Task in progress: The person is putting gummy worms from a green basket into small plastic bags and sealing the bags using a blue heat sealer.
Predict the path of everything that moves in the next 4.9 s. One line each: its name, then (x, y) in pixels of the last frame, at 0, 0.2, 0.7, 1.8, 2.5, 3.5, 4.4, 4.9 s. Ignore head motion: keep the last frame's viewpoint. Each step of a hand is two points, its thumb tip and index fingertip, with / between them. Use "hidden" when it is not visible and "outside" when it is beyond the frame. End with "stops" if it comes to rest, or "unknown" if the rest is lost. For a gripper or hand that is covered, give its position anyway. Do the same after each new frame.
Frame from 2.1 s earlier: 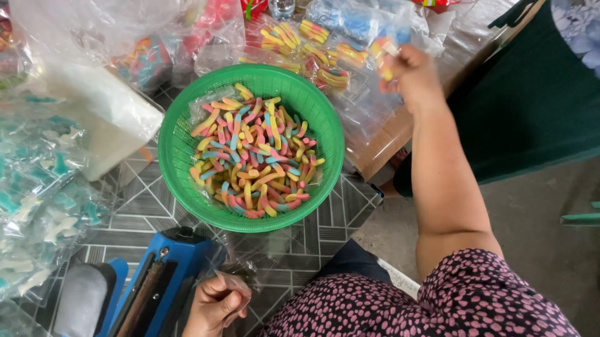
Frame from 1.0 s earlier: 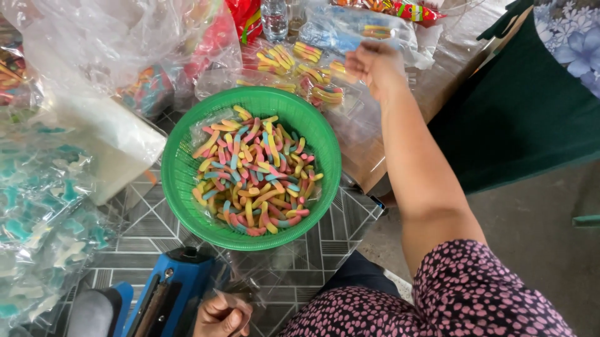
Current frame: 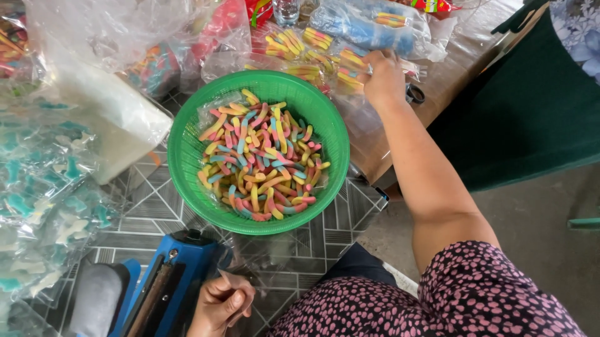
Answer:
small clear plastic bag: (241, 284) (238, 284) (243, 303) (235, 291) (236, 287) (229, 322) outside (244, 290)
left hand: (242, 292)/(251, 292) (227, 278)/(235, 273) (239, 291)/(243, 292) (239, 282)/(242, 281) (236, 285)/(239, 270) (245, 316)/(229, 290) outside/(235, 318) (265, 282)/(259, 264)
right hand: (362, 77)/(364, 62) (322, 115)/(319, 116) (231, 296)/(255, 276) (236, 293)/(239, 267) (232, 280)/(237, 264) outside/(230, 330) outside (223, 291)/(229, 290)

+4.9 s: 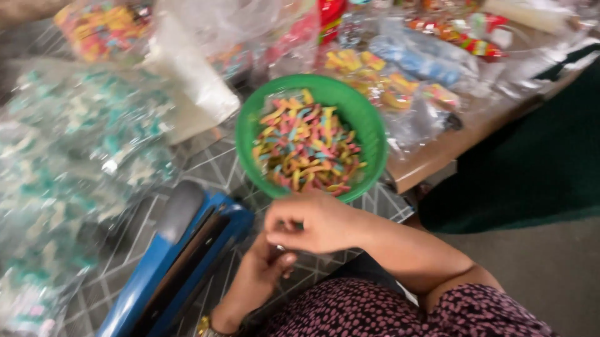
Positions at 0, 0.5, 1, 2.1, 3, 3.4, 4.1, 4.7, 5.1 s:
small clear plastic bag: (280, 251) (280, 244) (279, 248) (274, 240) (275, 241) (271, 242) (272, 239) (273, 238) (268, 243)
bunch of yellow-orange gummy worms: hidden hidden hidden (329, 162) (308, 151) (304, 164) (324, 161) (277, 187) (280, 183)
left hand: (294, 255)/(291, 238) (274, 229)/(278, 214) (278, 235)/(279, 240) (273, 230)/(278, 221) (277, 228)/(280, 225) (271, 225)/(274, 227) (270, 224)/(272, 222) (264, 222)/(273, 220) (257, 223)/(267, 234)
right hand: (269, 239)/(275, 239) (320, 168)/(290, 157) (311, 178)/(292, 172) (327, 160)/(323, 155) (307, 153)/(299, 145) (306, 167)/(297, 158) (322, 167)/(318, 153) (276, 195)/(275, 181) (281, 188)/(283, 174)

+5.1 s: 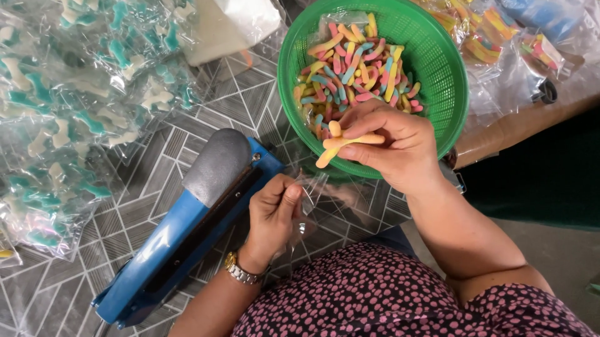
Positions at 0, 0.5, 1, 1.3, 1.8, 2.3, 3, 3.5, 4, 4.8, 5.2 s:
small clear plastic bag: (306, 206) (306, 207) (310, 206) (309, 205) (310, 207) (315, 206) (311, 208) (310, 209) (313, 219) (310, 226) (302, 228)
bunch of yellow-orange gummy worms: (341, 144) (331, 154) (326, 165) (321, 172) (318, 177) (311, 185) (301, 187) (303, 195) (320, 205) (317, 215) (306, 217)
left hand: (296, 182)/(305, 196) (305, 183)/(316, 200) (301, 186)/(311, 193) (298, 183)/(311, 186) (317, 191)/(312, 171) (318, 193)/(315, 180) (317, 195)/(294, 150) (320, 198)/(285, 142) (317, 202)/(280, 143) (320, 211)/(305, 163) (315, 201)/(299, 162)
right hand: (341, 151)/(348, 134) (328, 160)/(330, 144) (326, 161)/(319, 154) (324, 168)/(313, 160) (318, 176)/(301, 177) (307, 174)/(301, 169) (305, 181)/(299, 177) (305, 196)/(293, 186) (323, 193)/(318, 192) (317, 195)/(311, 196) (316, 195)/(312, 195)

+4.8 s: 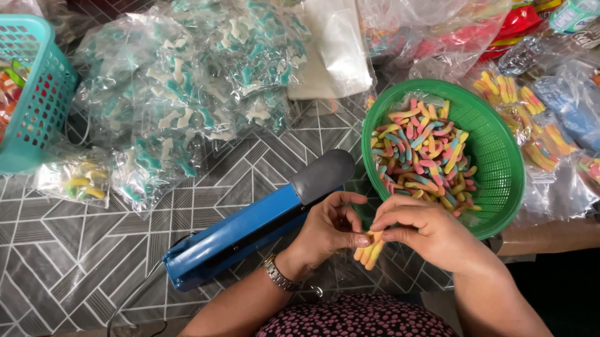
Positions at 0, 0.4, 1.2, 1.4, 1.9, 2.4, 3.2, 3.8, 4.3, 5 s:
small clear plastic bag: (361, 257) (351, 258) (368, 246) (390, 242) (403, 243) (376, 219) (362, 214) (380, 215) (395, 210) (387, 220)
bunch of yellow-orange gummy worms: (369, 250) (357, 249) (368, 242) (389, 242) (401, 245) (373, 228) (365, 228) (370, 218) (385, 218) (378, 229)
left hand: (374, 247)/(366, 202) (370, 237)/(361, 201) (378, 258)/(382, 237) (365, 253)/(362, 254) (387, 271)/(396, 230) (383, 245)/(375, 235) (362, 245)/(364, 231) (357, 234)/(354, 211) (369, 234)/(382, 223) (366, 246)/(362, 236)
right hand: (378, 231)/(372, 231) (374, 232)/(370, 231) (378, 242)/(374, 239) (414, 228)/(417, 232) (444, 229)/(456, 241) (372, 234)/(373, 213) (360, 233)/(364, 225) (373, 221)/(378, 203) (375, 226)/(378, 199) (375, 235)/(378, 215)

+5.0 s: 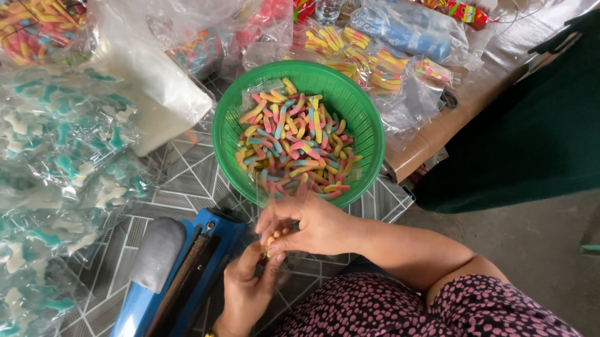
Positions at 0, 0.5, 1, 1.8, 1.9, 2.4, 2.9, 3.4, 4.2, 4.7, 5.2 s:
small clear plastic bag: (279, 225) (279, 225) (269, 236) (268, 246) (268, 246) (266, 247) (266, 244) (260, 238) (248, 241) (221, 210) (197, 182)
bunch of yellow-orange gummy worms: (276, 239) (276, 238) (273, 247) (272, 253) (272, 253) (270, 253) (271, 248) (263, 241) (252, 243) (222, 210) (197, 182)
left hand: (280, 257)/(273, 250) (277, 256)/(271, 243) (284, 256)/(285, 248) (283, 254)/(282, 250) (283, 254)/(283, 252) (279, 253)/(280, 251) (292, 258)/(282, 256) (282, 251)/(271, 240) (257, 243)/(228, 223) (201, 185)/(200, 161) (265, 282)/(269, 279)
right hand: (270, 251)/(259, 233) (271, 251)/(260, 232) (268, 254)/(254, 234) (266, 249)/(259, 227) (266, 249)/(259, 228) (263, 248)/(257, 227) (269, 246)/(257, 223) (337, 148)/(335, 135) (309, 231)/(302, 229) (295, 266)/(293, 256) (280, 259)/(274, 249)

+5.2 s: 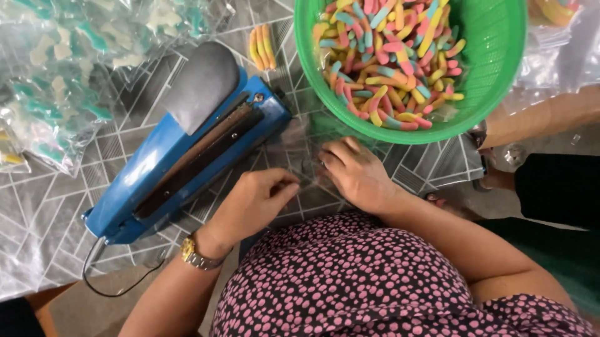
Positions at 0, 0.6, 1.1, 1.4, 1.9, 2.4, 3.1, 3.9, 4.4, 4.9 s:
small clear plastic bag: (307, 161) (316, 172) (322, 193) (320, 186) (308, 181) (311, 160) (314, 157) (316, 164) (320, 167) (320, 160)
bunch of pink, blue and yellow gummy worms: hidden hidden hidden hidden hidden hidden (364, 38) (342, 135) (325, 145) (319, 140)
left hand: (296, 182)/(300, 181) (317, 173)/(334, 155) (336, 183)/(339, 183) (328, 171)/(329, 179) (319, 166)/(325, 167) (309, 152)/(314, 154) (305, 140)/(314, 147) (294, 152)/(310, 153) (305, 158)/(316, 145) (306, 146)/(313, 125)
right hand: (319, 168)/(316, 156) (326, 199)/(337, 155) (332, 175)/(337, 169) (339, 161)/(349, 170) (364, 116)/(363, 115) (391, 80)/(405, 67) (371, 62)/(372, 48) (367, 130)/(347, 115) (334, 139)/(325, 125) (326, 143)/(326, 126)

